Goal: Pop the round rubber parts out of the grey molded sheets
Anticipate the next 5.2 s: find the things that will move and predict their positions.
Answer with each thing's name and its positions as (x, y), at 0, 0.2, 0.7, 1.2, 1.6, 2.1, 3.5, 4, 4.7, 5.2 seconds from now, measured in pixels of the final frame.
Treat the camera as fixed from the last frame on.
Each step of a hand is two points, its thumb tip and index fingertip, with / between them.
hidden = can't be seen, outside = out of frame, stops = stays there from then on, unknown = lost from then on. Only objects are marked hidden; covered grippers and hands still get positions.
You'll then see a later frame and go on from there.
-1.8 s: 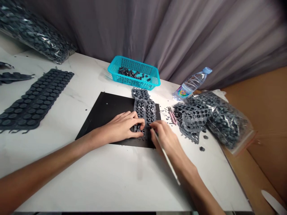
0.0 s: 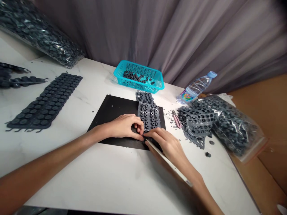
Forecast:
white craft knife: (169, 162) (166, 165) (180, 151) (172, 160) (170, 162) (167, 165) (171, 160) (169, 164) (182, 153) (172, 160)
right hand: (147, 140)/(145, 137) (149, 139)/(145, 137) (162, 130)/(160, 127) (151, 142)/(150, 142) (149, 142)/(149, 142) (148, 142)/(146, 138) (151, 141)/(149, 141) (149, 141)/(146, 138) (160, 133)/(157, 128) (151, 141)/(149, 142)

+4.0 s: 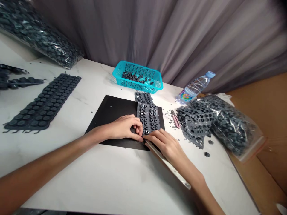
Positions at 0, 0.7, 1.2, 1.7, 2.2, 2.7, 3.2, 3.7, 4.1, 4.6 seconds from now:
white craft knife: (168, 164) (181, 153) (171, 160) (170, 161) (163, 169) (175, 159) (170, 164) (174, 165) (172, 165) (167, 166)
right hand: (148, 141)/(145, 138) (159, 133)/(156, 128) (150, 142)/(148, 142) (149, 140)/(146, 138) (149, 138)/(147, 137) (154, 138)/(152, 135) (150, 142)/(150, 143) (151, 142)/(151, 143) (150, 142)/(150, 143) (150, 141)/(148, 140)

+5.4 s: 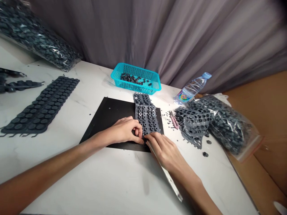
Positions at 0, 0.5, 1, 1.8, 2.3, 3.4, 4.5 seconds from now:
white craft knife: (165, 170) (181, 147) (187, 142) (185, 142) (178, 142) (180, 158) (174, 147)
grey molded sheet of rubber rings: (146, 116) (146, 117) (147, 120) (148, 120) (147, 125) (147, 122) (149, 135)
left hand: (144, 143)/(139, 138) (145, 143)/(139, 139) (140, 145)/(136, 140) (143, 128)/(146, 122) (144, 131)/(144, 131) (158, 175)/(161, 136) (147, 128)/(148, 122)
right hand: (150, 143)/(146, 138) (172, 129)/(172, 123) (178, 129)/(176, 128) (173, 129)/(170, 132) (171, 128)/(165, 124) (167, 137)/(168, 141) (171, 144)/(166, 146)

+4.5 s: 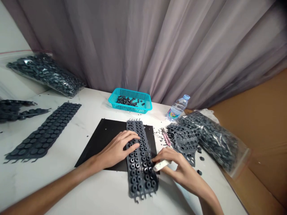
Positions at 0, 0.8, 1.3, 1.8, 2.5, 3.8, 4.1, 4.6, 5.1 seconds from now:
white craft knife: (161, 165) (175, 156) (164, 158) (158, 166) (156, 168) (155, 176) (162, 169) stops
grey molded sheet of rubber rings: (139, 155) (130, 142) (124, 136) (124, 136) (124, 137) stops
left hand: (137, 147)/(140, 141) (124, 133)/(129, 125) (126, 130)/(130, 125) (129, 159)/(133, 155) (129, 159)/(132, 156) (128, 144)/(130, 148) (122, 132)/(124, 132) (122, 137)/(130, 140) (126, 140)/(131, 138)
right hand: (158, 162)/(155, 164) (168, 145)/(158, 149) (146, 151)/(147, 153) (139, 157)/(140, 160) (138, 160)/(138, 162) (137, 163)/(137, 167) (141, 157)/(141, 160) (144, 157)/(144, 159) (145, 154)/(144, 158)

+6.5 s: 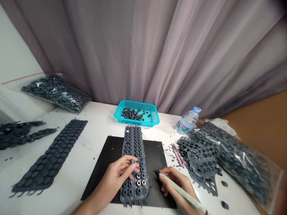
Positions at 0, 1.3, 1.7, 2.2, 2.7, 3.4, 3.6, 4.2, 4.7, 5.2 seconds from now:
white craft knife: (183, 192) (177, 213) outside outside outside outside outside outside outside outside
left hand: (136, 163)/(137, 161) (123, 161)/(123, 161) (137, 195)/(141, 192) (137, 194)/(142, 191) (138, 194)/(142, 191) (137, 192)/(142, 195) (137, 191)/(142, 196) (138, 198)/(144, 195) (137, 197)/(144, 193) (138, 197)/(145, 193)
right hand: (163, 177)/(160, 176) (155, 194)/(154, 197) (150, 200)/(149, 204) (150, 198)/(148, 201) (150, 199)/(148, 202) (147, 203)/(147, 209) (148, 202)/(147, 207) (150, 199)/(147, 201) (150, 199)/(148, 203) (149, 200)/(148, 204)

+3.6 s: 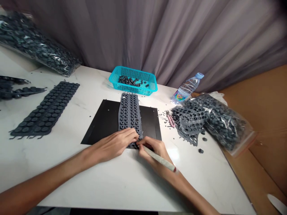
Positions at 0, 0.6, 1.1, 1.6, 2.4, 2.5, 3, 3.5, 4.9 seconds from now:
white craft knife: (158, 158) (161, 154) (161, 155) (161, 156) (162, 154) (161, 154) (161, 158) (166, 156) (162, 156)

